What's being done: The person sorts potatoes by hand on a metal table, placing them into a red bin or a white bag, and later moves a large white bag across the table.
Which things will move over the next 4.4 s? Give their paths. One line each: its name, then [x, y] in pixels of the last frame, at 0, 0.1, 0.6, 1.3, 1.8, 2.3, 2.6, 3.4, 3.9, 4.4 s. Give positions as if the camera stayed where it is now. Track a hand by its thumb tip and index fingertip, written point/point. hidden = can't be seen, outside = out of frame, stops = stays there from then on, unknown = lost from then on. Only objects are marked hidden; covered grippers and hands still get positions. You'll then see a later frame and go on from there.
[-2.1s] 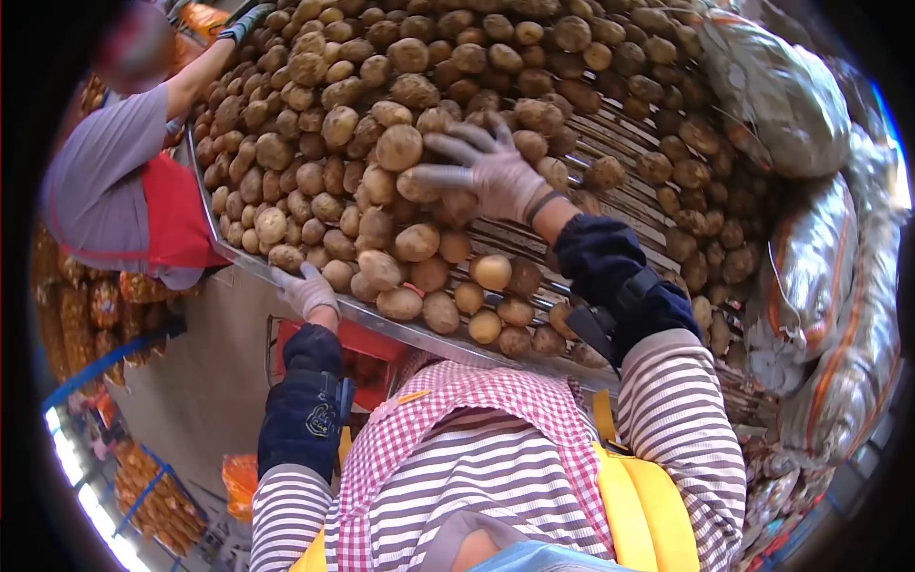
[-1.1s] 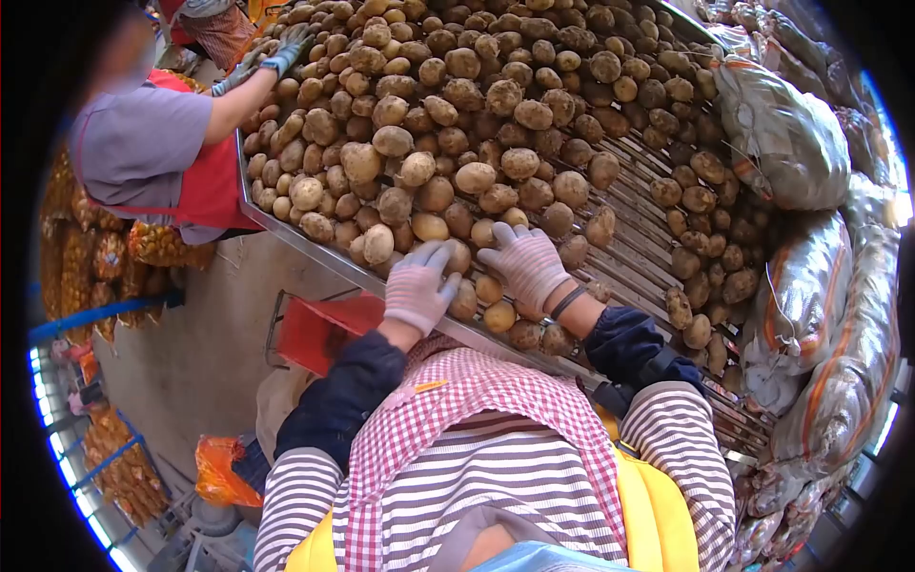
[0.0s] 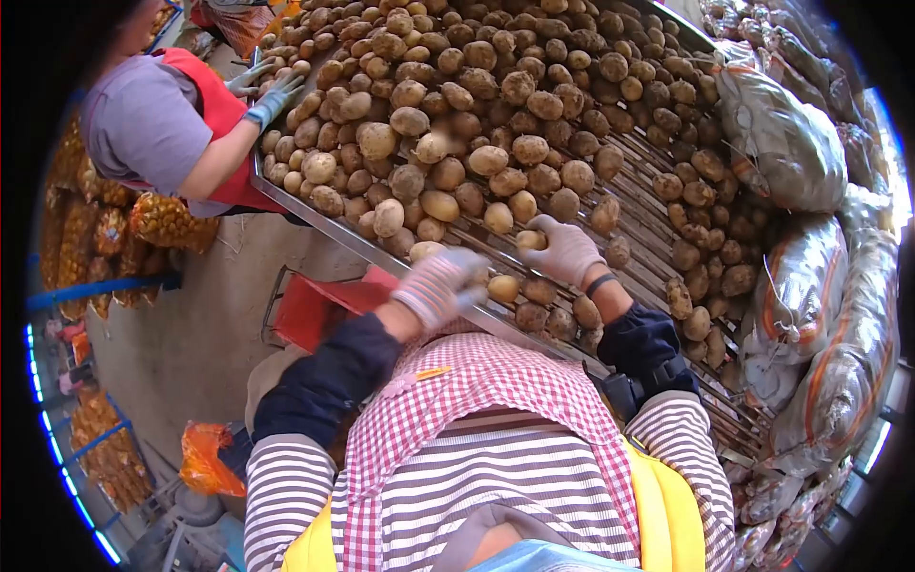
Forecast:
small yellow potato: [532, 240] [542, 239] [470, 263] [336, 323] hidden hidden hidden hidden hidden hidden
left hand: [478, 288]/[482, 257] [503, 306]/[511, 271] [459, 227]/[514, 237] [331, 307]/[311, 306] [418, 165]/[405, 123] [375, 51]/[368, 33] [356, 71]/[347, 52] [393, 206]/[382, 180] [383, 198]/[379, 179] [384, 196]/[378, 179]
right hand: [522, 253]/[531, 232] [531, 246]/[541, 228] [470, 291]/[472, 240] [494, 252]/[486, 212] [475, 213]/[457, 199] [389, 121]/[376, 111] [403, 45]/[390, 21] [620, 343]/[642, 302] [549, 302]/[563, 251] [693, 306]/[717, 303]

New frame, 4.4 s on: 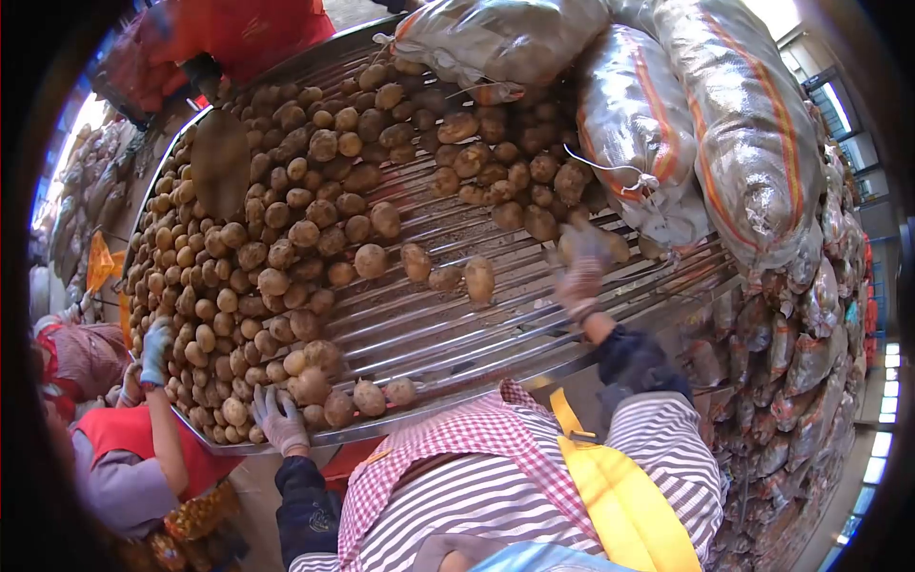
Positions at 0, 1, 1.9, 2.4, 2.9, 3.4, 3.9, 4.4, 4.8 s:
round light brown potato: [575, 243] [529, 249] [529, 249] [461, 262] hidden hidden hidden hidden hidden
left hand: [284, 397]/[271, 389] [283, 396]/[271, 387] [286, 399]/[273, 387] [281, 395]/[267, 383] [342, 314]/[358, 306] [305, 350]/[306, 348] [137, 301]/[128, 286] [262, 418]/[237, 414] [277, 414]/[272, 410]
right hand: [547, 251]/[563, 226] [639, 226]/[658, 233] [532, 261]/[536, 247] [460, 212]/[469, 204] [458, 260]/[455, 241] [530, 183]/[555, 179] [413, 192]/[421, 163] [474, 171]/[490, 152] [404, 211]/[413, 190]

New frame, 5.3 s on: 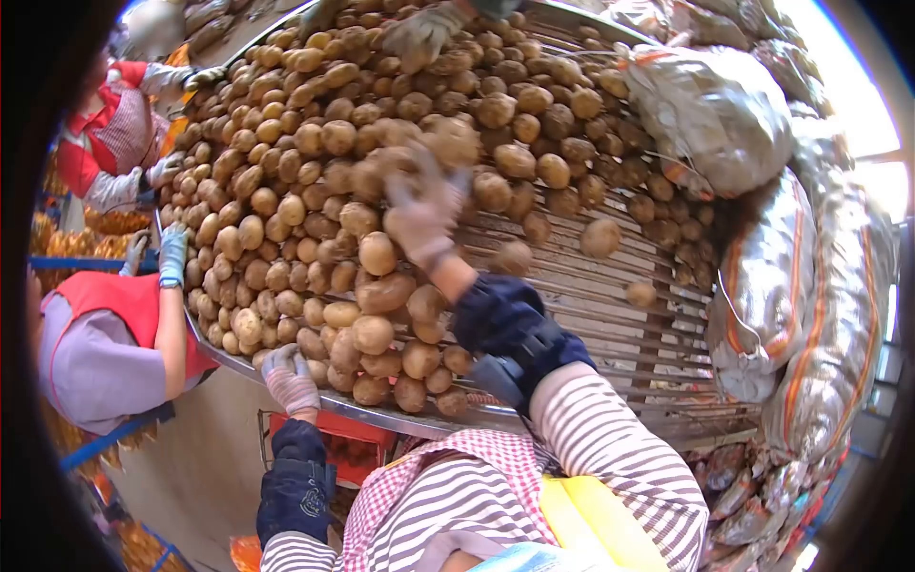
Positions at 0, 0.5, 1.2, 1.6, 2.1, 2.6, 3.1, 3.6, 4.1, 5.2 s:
pale potato: hidden hidden hidden hidden hidden [281, 358] [319, 451] [320, 480] hidden hidden
large oblong potato: [386, 293] [386, 293] [386, 293] [386, 293] [386, 293] [338, 356] [347, 350] [347, 350] [347, 350] hidden
left hand: [298, 353]/[294, 346] [295, 350]/[290, 344] [295, 352]/[290, 345] [295, 352]/[291, 347] [297, 352]/[292, 346] [293, 351]/[287, 346] [295, 447]/[300, 441] [316, 482]/[307, 463] [315, 445]/[278, 445] [314, 253]/[304, 234]
right hand: [385, 182]/[408, 149] [651, 227]/[676, 210] [612, 224]/[625, 206] [525, 314]/[537, 268] [480, 304]/[479, 265] [362, 330]/[334, 314] [360, 319]/[332, 308] [336, 464]/[303, 447] [467, 315]/[453, 279] [320, 144]/[308, 121]

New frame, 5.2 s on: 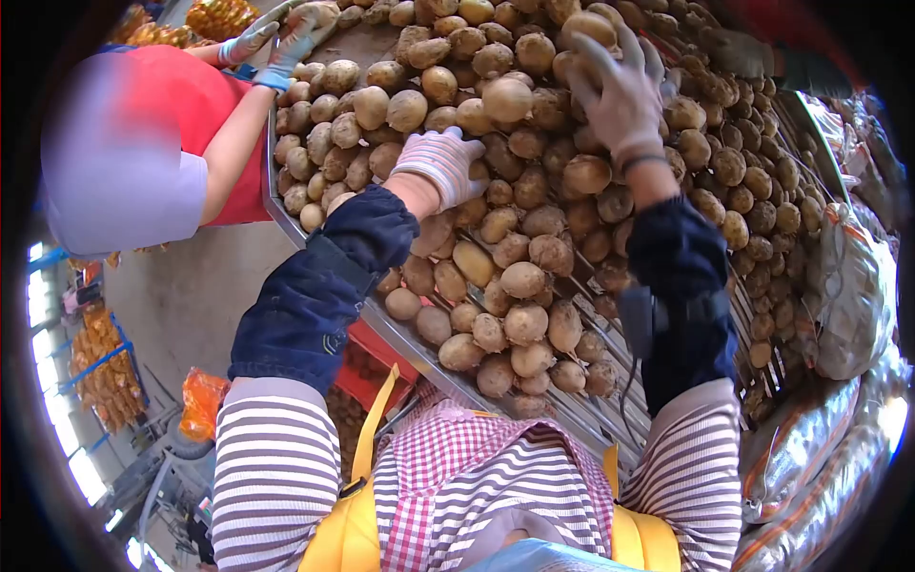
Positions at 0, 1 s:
left hand: [481, 181]/[475, 150] [490, 223]/[477, 180]
right hand: [568, 75]/[571, 41] [589, 130]/[600, 99]

